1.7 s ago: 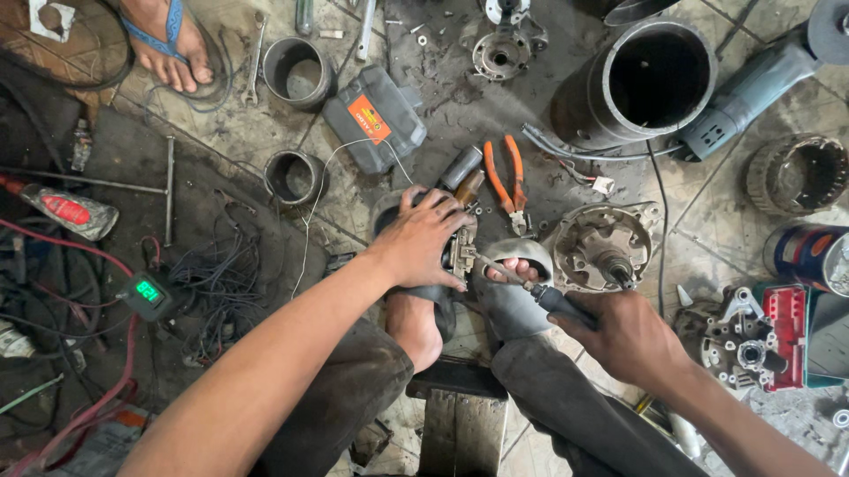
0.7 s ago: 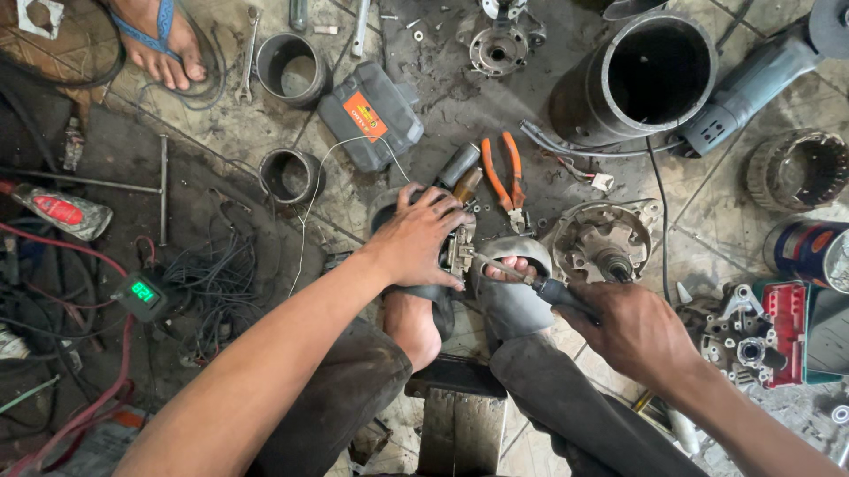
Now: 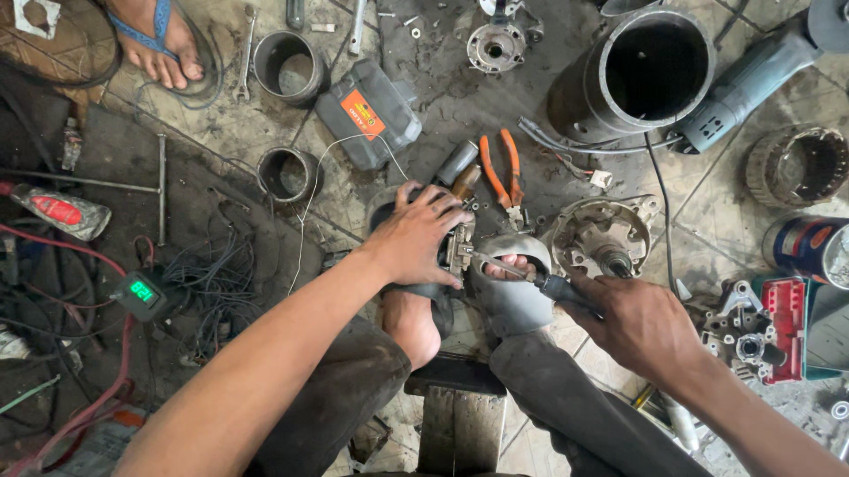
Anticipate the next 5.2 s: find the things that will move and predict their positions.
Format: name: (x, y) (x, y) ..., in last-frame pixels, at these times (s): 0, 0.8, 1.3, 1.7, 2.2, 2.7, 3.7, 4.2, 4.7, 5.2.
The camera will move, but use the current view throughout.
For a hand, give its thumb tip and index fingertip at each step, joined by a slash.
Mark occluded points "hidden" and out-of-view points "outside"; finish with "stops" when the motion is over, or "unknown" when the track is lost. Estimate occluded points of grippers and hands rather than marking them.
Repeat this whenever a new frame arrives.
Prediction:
soldering iron with dark handle: (553, 286) (552, 285) (553, 284) (554, 284) (545, 276) (516, 249) (521, 241) (533, 240) (564, 233) (594, 236)
metal alternator rectifier assembly: (456, 246) (456, 248) (455, 248) (457, 250) (462, 256) (462, 256) (462, 251) (460, 249) (468, 231) (476, 221)
left hand: (454, 291)/(468, 219) (456, 291)/(469, 218) (454, 290)/(468, 218) (453, 296)/(466, 208) (459, 298)/(467, 210) (460, 297)/(468, 210) (458, 294)/(467, 205) (454, 288)/(472, 201) (465, 272)/(483, 186) (470, 265)/(492, 166)
right hand: (565, 309)/(568, 276) (566, 309)/(567, 276) (568, 308)/(569, 272) (571, 308)/(573, 277) (581, 290)/(585, 270) (532, 278)/(563, 256) (536, 271)/(558, 243) (565, 259)/(573, 234) (610, 262)/(594, 223) (635, 256)/(621, 227)

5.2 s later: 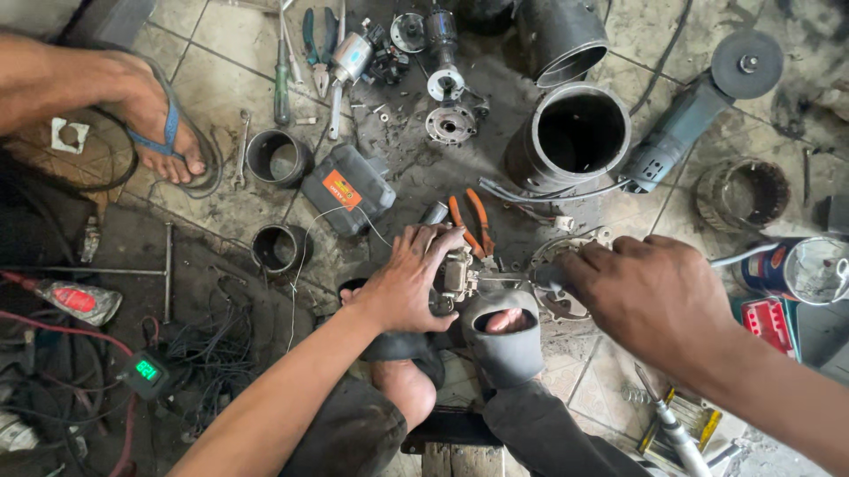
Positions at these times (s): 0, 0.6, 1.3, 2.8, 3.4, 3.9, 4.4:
soldering iron with dark handle: (554, 276) (577, 273) (588, 271) (691, 306) (658, 355) (667, 355) (666, 372)
metal alternator rectifier assembly: (452, 276) (455, 264) (455, 258) (498, 252) (493, 292) (504, 309) (523, 327)
left hand: (453, 318)/(459, 225) (448, 309)/(465, 208) (449, 303)/(467, 197) (521, 295)/(488, 178) (506, 330)/(495, 230) (510, 358)/(513, 239) (521, 382)/(539, 251)
right hand: (592, 289)/(577, 265) (607, 295)/(606, 256) (612, 295)/(612, 258) (695, 331)/(725, 300) (678, 376)/(707, 341) (682, 384)/(697, 370) (689, 399)/(708, 347)

